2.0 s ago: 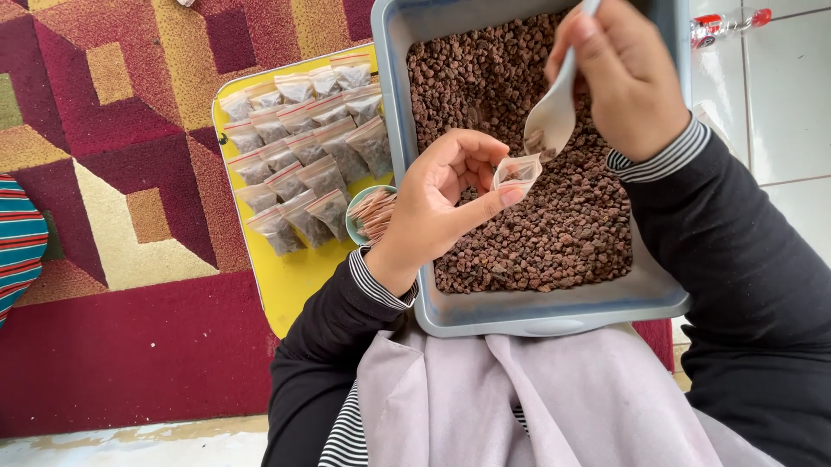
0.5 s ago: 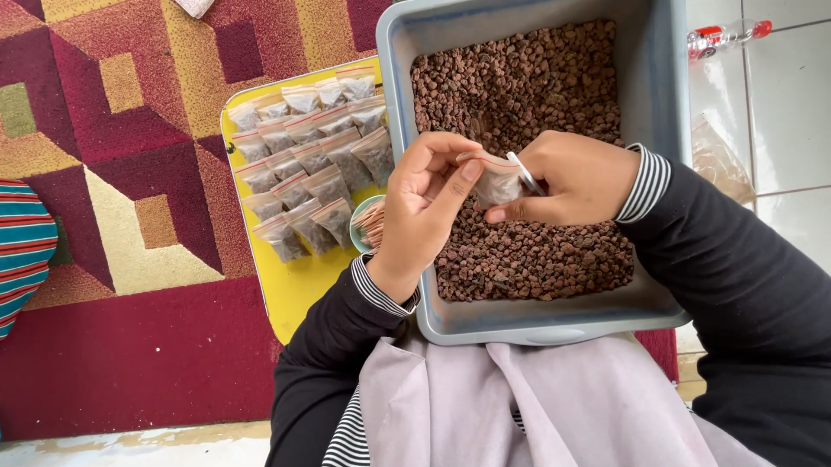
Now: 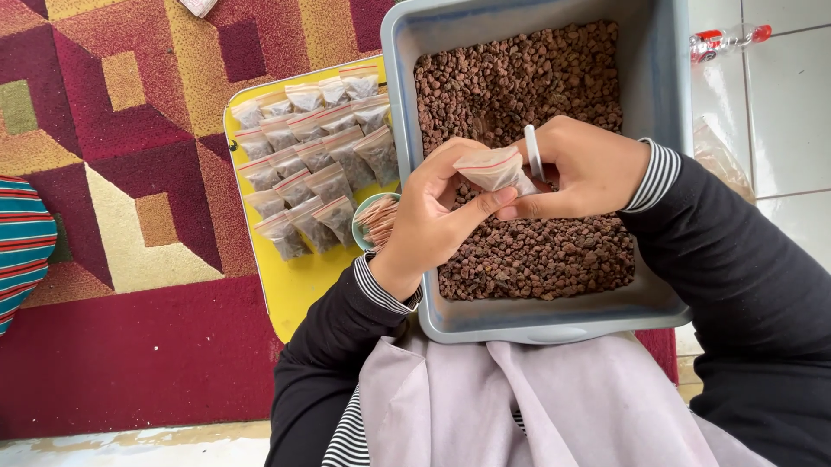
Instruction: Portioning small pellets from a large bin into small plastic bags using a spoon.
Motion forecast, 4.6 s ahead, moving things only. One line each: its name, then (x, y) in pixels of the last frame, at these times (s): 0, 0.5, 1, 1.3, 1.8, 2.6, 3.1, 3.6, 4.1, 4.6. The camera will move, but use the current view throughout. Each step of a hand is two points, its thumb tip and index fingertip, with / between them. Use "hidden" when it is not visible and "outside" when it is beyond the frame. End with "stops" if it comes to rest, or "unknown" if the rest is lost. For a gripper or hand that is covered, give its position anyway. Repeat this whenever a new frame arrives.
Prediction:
white plastic spoon: (535, 158) (543, 148) (542, 147) (543, 144) (557, 130) (576, 121) (558, 123) (527, 108) (507, 134) (511, 123)
small zip bag of pellets: (495, 173) (490, 156) (493, 154) (495, 156) (492, 150) (503, 156) (502, 171) (500, 177) (498, 184) (497, 185)
left hand: (513, 191)/(507, 166) (518, 189)/(500, 147) (501, 174)/(497, 152) (490, 168)/(503, 159) (495, 168)/(488, 144) (502, 163)/(493, 143) (501, 174)/(487, 170) (509, 200)/(480, 186) (516, 199)/(510, 165) (526, 196)/(516, 160)
right hand: (502, 212)/(539, 205) (504, 189)/(536, 196) (499, 188)/(543, 204) (502, 192)/(548, 197) (506, 174)/(540, 181) (518, 154)/(512, 150) (531, 133)/(526, 119) (518, 127)/(517, 125) (510, 147)/(514, 144) (508, 130)/(522, 132)

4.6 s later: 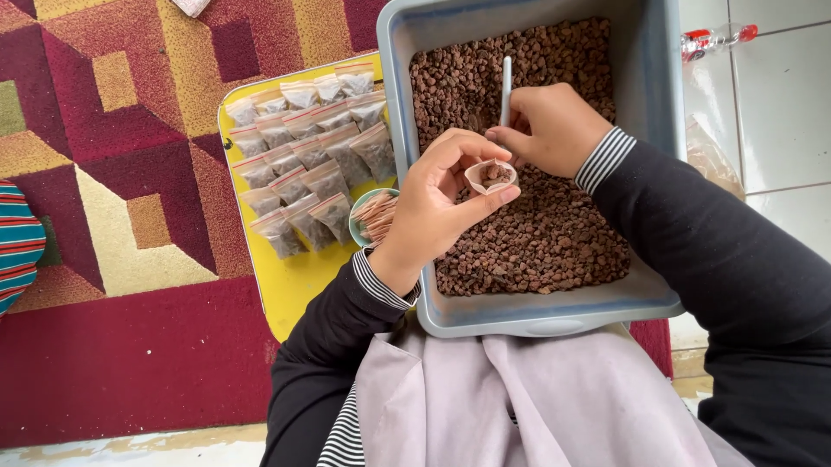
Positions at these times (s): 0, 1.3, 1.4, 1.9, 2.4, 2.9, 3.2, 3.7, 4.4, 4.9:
white plastic spoon: (504, 119) (598, 68) (616, 77) (652, 114) (538, 140) (533, 150) (535, 145) (528, 169) (525, 162) (542, 161)
small zip bag of pellets: (491, 179) (513, 215) (514, 213) (511, 195) (502, 184) (501, 199) (500, 195) (486, 197) (491, 191) (491, 183)
left hand: (520, 190)/(509, 154) (532, 235)/(525, 210) (533, 232)/(526, 206) (517, 207)/(520, 158) (509, 176)/(514, 115) (502, 193)/(489, 157) (494, 194)/(485, 184) (492, 193)/(489, 183) (490, 189)/(488, 185) (490, 188)/(484, 175)
right hand: (501, 126)/(515, 128) (607, 18)/(603, 30) (624, 32)/(616, 48) (632, 104)/(622, 101) (506, 173)/(509, 155) (510, 180)/(517, 174) (512, 175)/(513, 172) (507, 189)/(511, 191) (503, 182)/(505, 179) (506, 172)/(507, 182)

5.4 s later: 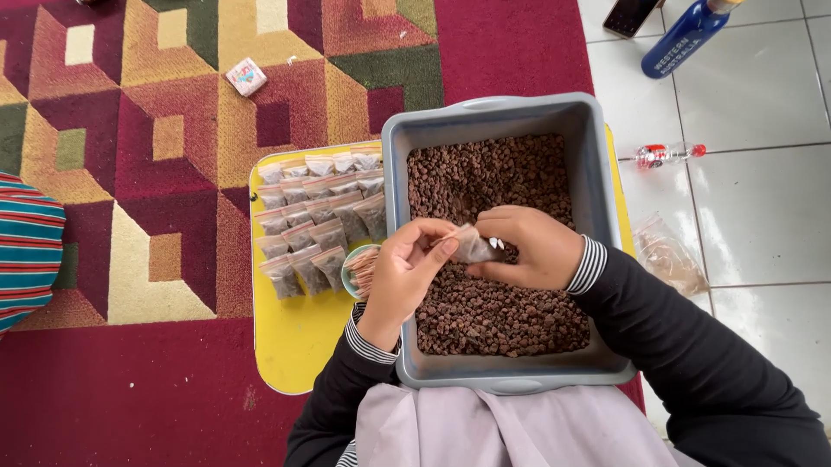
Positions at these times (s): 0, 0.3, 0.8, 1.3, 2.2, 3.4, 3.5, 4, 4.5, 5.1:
white plastic spoon: (496, 243) (498, 248) (516, 243) (533, 247) stops
small zip bag of pellets: (471, 245) (464, 247) (468, 266) (470, 250) (470, 255) (476, 258) stops
left hand: (454, 242)/(457, 233) (468, 257)/(470, 247) (477, 271)/(481, 254) (463, 255)/(471, 239) (458, 248)/(461, 247) (460, 253)/(458, 252) (458, 251)/(458, 252) (467, 254)/(466, 252) (470, 255)/(470, 256) (464, 253)/(462, 255)
right hand: (468, 265)/(475, 252) (465, 269)/(484, 280) (481, 271)/(474, 239) (487, 248)/(486, 250) (489, 251)/(494, 250) (497, 252)/(495, 250) (495, 253)/(491, 251) (497, 248)/(491, 247) (503, 249)/(500, 249) (497, 250)/(491, 248)

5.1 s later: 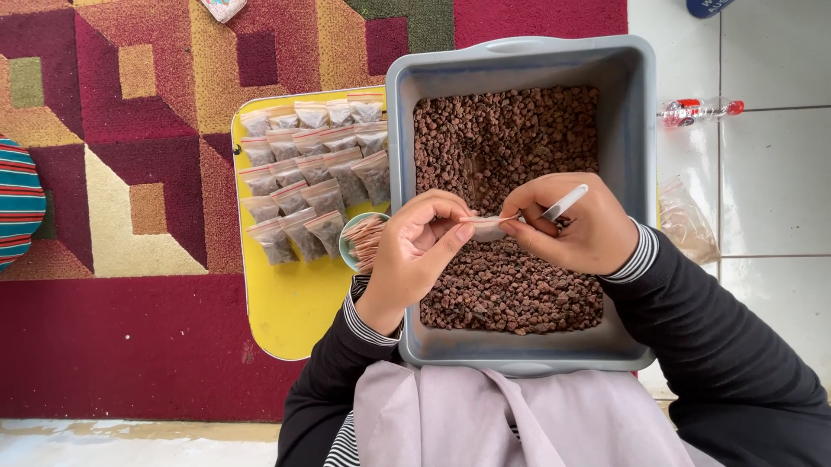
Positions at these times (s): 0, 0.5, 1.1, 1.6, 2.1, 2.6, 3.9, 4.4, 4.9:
white plastic spoon: (551, 214) (547, 215) (548, 214) (556, 225) (536, 224) (550, 215) (357, 192) (315, 146) (326, 148)
small zip bag of pellets: (487, 228) (488, 231) (486, 225) (485, 226) (502, 234) (505, 218) (344, 233) (330, 203) (349, 204)
left hand: (472, 224)/(469, 227) (481, 238)/(477, 234) (472, 227)/(473, 224) (486, 241)/(484, 207) (493, 257)/(504, 247) (485, 245)/(491, 220) (305, 277)/(295, 265) (302, 239)/(298, 229) (295, 238)/(291, 235)
right hand: (509, 222)/(504, 220) (505, 222)/(500, 221) (506, 223)/(500, 222) (505, 217)/(499, 222) (485, 252)/(485, 221) (496, 227)/(506, 209) (341, 227)/(336, 219) (321, 187)/(314, 179) (329, 181)/(328, 173)

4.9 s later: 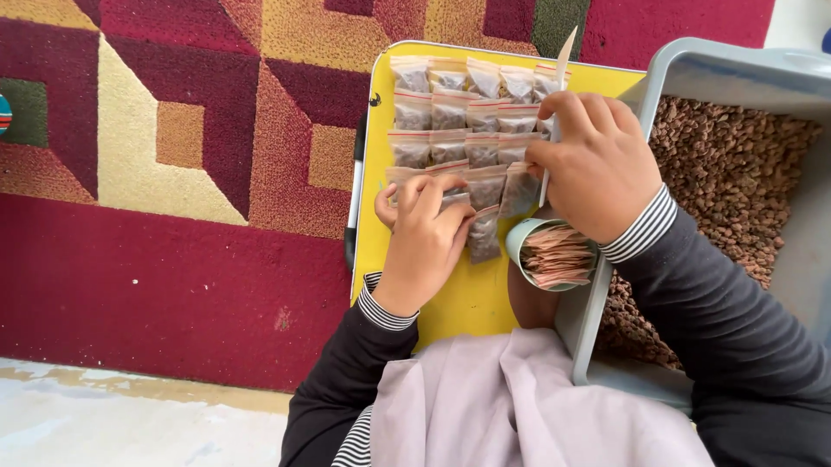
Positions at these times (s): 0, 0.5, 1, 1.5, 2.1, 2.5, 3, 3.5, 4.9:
white plastic spoon: (553, 119) (553, 128) (591, 176) (579, 186) (585, 187) (620, 185) (740, 195) (808, 211) (720, 173)
small clear zip bag: hidden hidden hidden hidden hidden (561, 230) (646, 249) (717, 274) (726, 241)
left hand: (471, 220)/(471, 216) (484, 215)/(487, 210) (538, 259)/(552, 234) (538, 262)/(552, 239) (550, 264)/(559, 230) (543, 267)/(568, 244) (568, 282)/(580, 264) (711, 301)/(737, 226) (767, 280)/(773, 233)
right hand: (542, 161)/(540, 151) (527, 174)/(529, 158) (581, 229)/(573, 214) (570, 235)/(572, 224) (573, 232)/(575, 224) (595, 235)/(597, 224) (703, 251)/(701, 241) (786, 271)/(776, 264) (713, 165)/(719, 171)

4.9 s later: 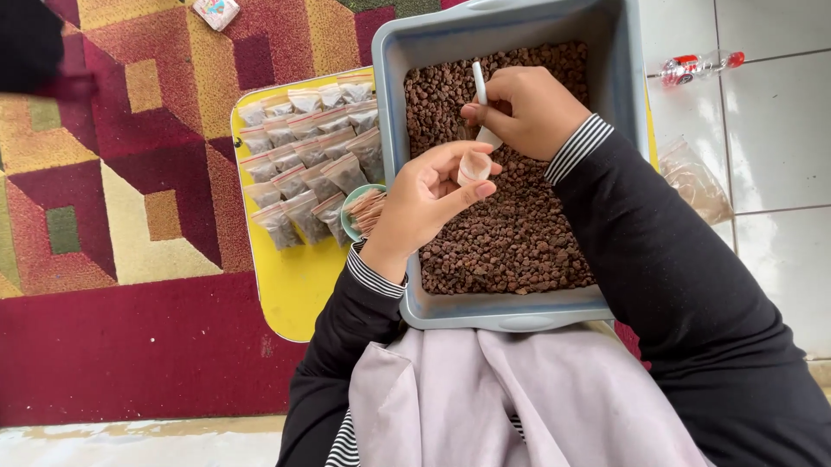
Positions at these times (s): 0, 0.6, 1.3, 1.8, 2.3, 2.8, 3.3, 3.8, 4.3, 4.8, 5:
white plastic spoon: (484, 117) (489, 146) (477, 151) (483, 146) (504, 100) (524, 88) (511, 96) (516, 79) (534, 66) stops
small clear zip bag: (474, 170) (486, 188) (493, 208) (485, 194) (520, 211) (520, 207) (519, 237) (504, 221) (484, 192) (478, 200) (478, 199)
left hand: (491, 191)/(491, 151) (504, 208)/(501, 161) (504, 221)/(495, 148) (494, 214)/(491, 172) (492, 213)/(490, 188) (504, 275)/(510, 233) (508, 241)/(511, 226) (478, 223)/(488, 213) (506, 218)/(496, 185) (488, 204)/(487, 188) (489, 206)/(491, 191)
right hand: (470, 113)/(487, 115) (478, 138)/(500, 157) (475, 152)/(480, 154) (469, 142)/(483, 149) (484, 82)/(490, 95) (507, 68)/(512, 83) (494, 84)/(506, 91) (500, 63)/(501, 70) (518, 40)/(517, 54) (511, 53)/(511, 64) (516, 48)/(517, 60)

